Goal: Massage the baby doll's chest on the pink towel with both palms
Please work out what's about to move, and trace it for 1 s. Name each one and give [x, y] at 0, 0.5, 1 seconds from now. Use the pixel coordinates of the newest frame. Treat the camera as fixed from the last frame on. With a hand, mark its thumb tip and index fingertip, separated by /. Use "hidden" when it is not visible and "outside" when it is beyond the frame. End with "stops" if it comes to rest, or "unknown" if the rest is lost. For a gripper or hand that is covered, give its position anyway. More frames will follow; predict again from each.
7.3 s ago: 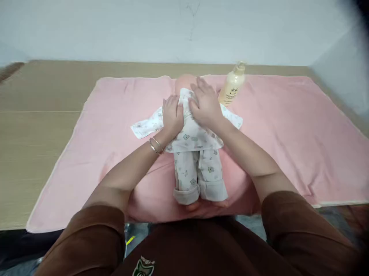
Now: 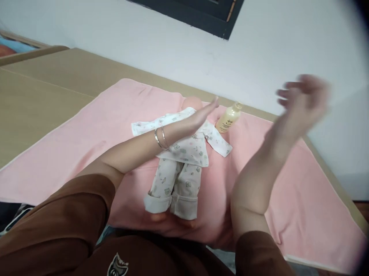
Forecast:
left hand: [214, 96]/[223, 104] [229, 82]/[238, 95] [199, 94]/[208, 101]
right hand: [289, 89]/[285, 74] [235, 112]/[237, 99] [232, 102]/[228, 103]

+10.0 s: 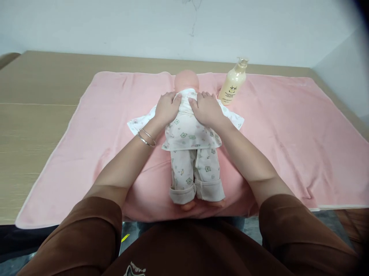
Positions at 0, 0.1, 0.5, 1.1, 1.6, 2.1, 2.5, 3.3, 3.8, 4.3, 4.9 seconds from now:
left hand: [180, 91]/[180, 102] [182, 94]/[182, 103] [185, 99]/[182, 100] [185, 99]/[181, 100] [185, 103]/[181, 101] [184, 102]/[180, 100] [184, 97]/[181, 101] [187, 105]/[186, 101] [182, 101]/[180, 94] [182, 99]/[183, 100] [184, 102]/[183, 102]
right hand: [190, 97]/[197, 96] [189, 98]/[196, 97] [192, 98]/[197, 99] [191, 101]/[196, 101] [189, 99]/[196, 99] [190, 101]/[196, 98] [190, 104]/[194, 103] [191, 97]/[197, 97] [191, 97]/[195, 93] [190, 109]/[194, 96] [190, 105]/[193, 96]

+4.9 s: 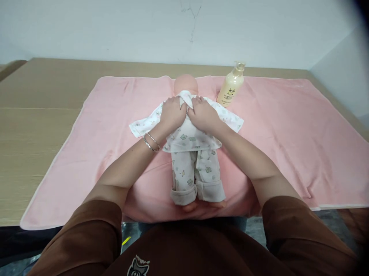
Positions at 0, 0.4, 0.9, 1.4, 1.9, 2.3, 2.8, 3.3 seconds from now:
baby doll in white patterned pajamas: [191, 139] [190, 139] [192, 138] [190, 139] [192, 140] [204, 145] stops
left hand: [184, 104]/[184, 104] [181, 103]/[184, 106] [177, 100]/[180, 97] [177, 98]/[179, 96] [177, 101]/[178, 98] [190, 108]/[184, 99] [226, 22]/[226, 40] [223, 51]/[229, 60]
right hand: [190, 107]/[193, 99] [187, 113]/[190, 99] [198, 96]/[197, 84] [186, 108]/[181, 97] [185, 112]/[179, 98] [220, 85]/[220, 61] [247, 64]/[252, 32] [232, 80]/[233, 57]

